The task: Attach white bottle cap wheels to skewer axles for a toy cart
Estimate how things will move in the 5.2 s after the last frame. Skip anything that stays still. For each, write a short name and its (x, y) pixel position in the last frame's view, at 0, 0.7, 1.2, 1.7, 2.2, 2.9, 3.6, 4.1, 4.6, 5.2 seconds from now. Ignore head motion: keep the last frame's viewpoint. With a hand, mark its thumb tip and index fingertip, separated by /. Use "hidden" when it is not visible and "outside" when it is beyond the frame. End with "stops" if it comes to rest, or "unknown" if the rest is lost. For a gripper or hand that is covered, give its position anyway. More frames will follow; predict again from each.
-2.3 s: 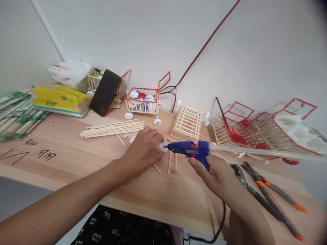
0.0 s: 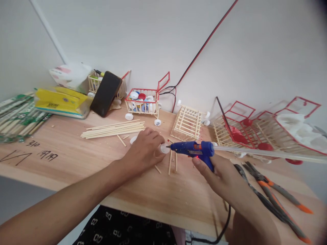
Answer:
blue hot glue gun: (197, 150) (198, 152) (195, 153) (201, 160) (207, 167) (204, 163) (205, 157) (206, 166) (203, 165) (202, 164)
white bottle cap: (165, 148) (165, 156) (166, 159) (166, 159) (166, 159) (166, 159) (166, 159) hidden hidden hidden
long translucent glue stick: (268, 153) (268, 151) (273, 147) (293, 153) (278, 144) (271, 140) (271, 146) (268, 148) stops
left hand: (164, 153)/(164, 147) (165, 161)/(163, 154) (176, 128)/(177, 129) unknown
right hand: (193, 159)/(200, 170) (194, 162)/(200, 172) (193, 161)/(195, 169) (195, 158)/(196, 166) (192, 162)/(201, 173) (191, 162)/(200, 173) (195, 160)/(206, 174) (192, 161)/(205, 176) (190, 162)/(200, 172) (189, 163)/(197, 171)

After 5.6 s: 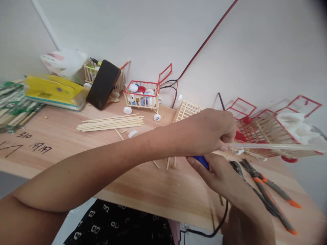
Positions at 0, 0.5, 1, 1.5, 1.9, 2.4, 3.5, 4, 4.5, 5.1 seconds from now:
blue hot glue gun: (201, 160) (202, 160) (201, 161) (201, 161) (200, 160) (200, 160) (199, 158) (198, 157) (200, 157) (196, 148)
long translucent glue stick: (271, 146) (270, 146) (270, 147) (268, 147) (266, 148) (266, 149) (263, 145) (264, 145) (264, 142) (270, 142)
left hand: (220, 144)/(222, 156) (221, 143)/(221, 155) (218, 144)/(221, 154) (216, 143)/(220, 155) (216, 143)/(219, 155) (218, 144)/(218, 156) (217, 143)/(215, 155) (216, 143)/(216, 154) (221, 140)/(220, 154) (213, 117)/(221, 126)
right hand: (189, 157)/(197, 167) (189, 157)/(196, 167) (188, 159)/(197, 168) (188, 159)/(197, 168) (187, 159)/(198, 169) (188, 159)/(199, 169) (188, 159)/(199, 169) (189, 159)/(199, 168) (190, 158)/(201, 171) (196, 157)/(193, 162)

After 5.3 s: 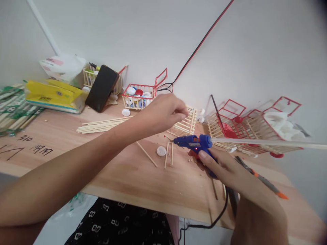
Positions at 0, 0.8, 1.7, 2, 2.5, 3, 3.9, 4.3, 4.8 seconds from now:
blue hot glue gun: (197, 144) (206, 146) (190, 139) (189, 141) (188, 141) (185, 140) stops
white bottle cap: (161, 151) (160, 138) (157, 125) (157, 125) (157, 125) (156, 127) stops
long translucent glue stick: (267, 143) (260, 155) (246, 159) (245, 167) (242, 164) (239, 163) (232, 151) (231, 151) (231, 156)
left hand: (182, 117)/(186, 121) (158, 141)/(161, 139) (158, 128)/(161, 121) (158, 128)/(160, 121) (159, 129)/(161, 123) (158, 129)/(159, 124) stops
right hand: (198, 154)/(197, 164) (213, 156)/(196, 162) (191, 148)/(176, 150) (190, 151)/(177, 153) (188, 152)/(179, 156) (185, 151)/(180, 158) (187, 150)/(178, 155) (186, 150)/(178, 156) (184, 151)/(181, 161)

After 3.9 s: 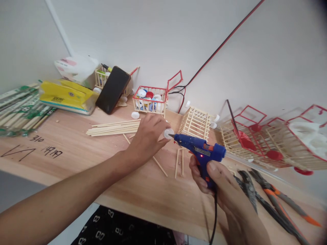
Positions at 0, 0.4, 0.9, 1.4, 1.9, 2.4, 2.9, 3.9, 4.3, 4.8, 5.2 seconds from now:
long translucent glue stick: (266, 171) (263, 171) (264, 177) (258, 169) (262, 170) (255, 167) (257, 165) (260, 171) (260, 172) (258, 166) (260, 168)
left hand: (171, 137)/(171, 130) (171, 138)/(171, 131) (170, 138)/(171, 131) (170, 138)/(171, 131) (170, 139)/(171, 133) (169, 140)/(171, 134) (168, 141)/(172, 135) (168, 143)/(173, 137) stops
right hand: (206, 163)/(193, 166) (204, 163)/(193, 167) (202, 164)/(196, 173) (204, 162)/(196, 173) (203, 163)/(194, 169) (203, 162)/(198, 173) (205, 160)/(196, 168) (203, 163)/(197, 171) (202, 163)/(199, 175) (204, 161)/(198, 173) (207, 163)/(199, 172)

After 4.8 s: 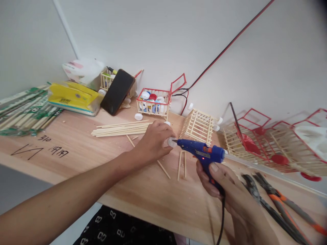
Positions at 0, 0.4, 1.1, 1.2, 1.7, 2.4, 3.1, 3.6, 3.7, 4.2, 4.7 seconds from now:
blue hot glue gun: (204, 153) (208, 155) (205, 157) (206, 156) (206, 157) (211, 157) (211, 159) (203, 161) (205, 159) (205, 160) (207, 161)
long translucent glue stick: (263, 171) (266, 172) (267, 175) (268, 175) (273, 175) (275, 172) (276, 175) (267, 177) (270, 175) (273, 177) (279, 173)

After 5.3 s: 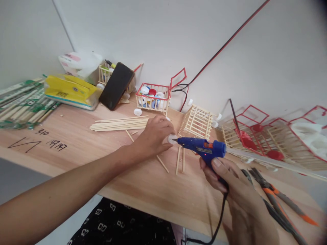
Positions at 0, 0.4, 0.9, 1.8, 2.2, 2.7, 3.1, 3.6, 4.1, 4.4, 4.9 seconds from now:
blue hot glue gun: (205, 148) (208, 144) (207, 146) (322, 184) (326, 214) (314, 214) (306, 212) stops
white bottle cap: (173, 139) (174, 141) (175, 141) (174, 134) (175, 134) (175, 132) (174, 128) (162, 108) (134, 96) (152, 119) (188, 145)
skewer axle with white cap wheel: (160, 160) (160, 160) (160, 160) (160, 160) (160, 160) (160, 160) (160, 160) (153, 153) (159, 146) (196, 128) (231, 129)
long translucent glue stick: (276, 163) (285, 149) (300, 156) outside outside outside outside outside stops
left hand: (173, 142)/(176, 137) (173, 144)/(177, 138) (174, 146)/(178, 139) (175, 137)/(177, 130) (177, 137)/(177, 130) (175, 135)/(177, 128) (175, 132)/(175, 125) (163, 115)/(162, 106) (139, 105)/(136, 94) (155, 125)/(153, 117) (187, 151)/(192, 146)
right hand: (211, 159)/(204, 168) (218, 154)/(207, 166) (215, 158)/(211, 169) (316, 186)/(279, 195) outside/(326, 235) (311, 206)/(298, 215) unknown

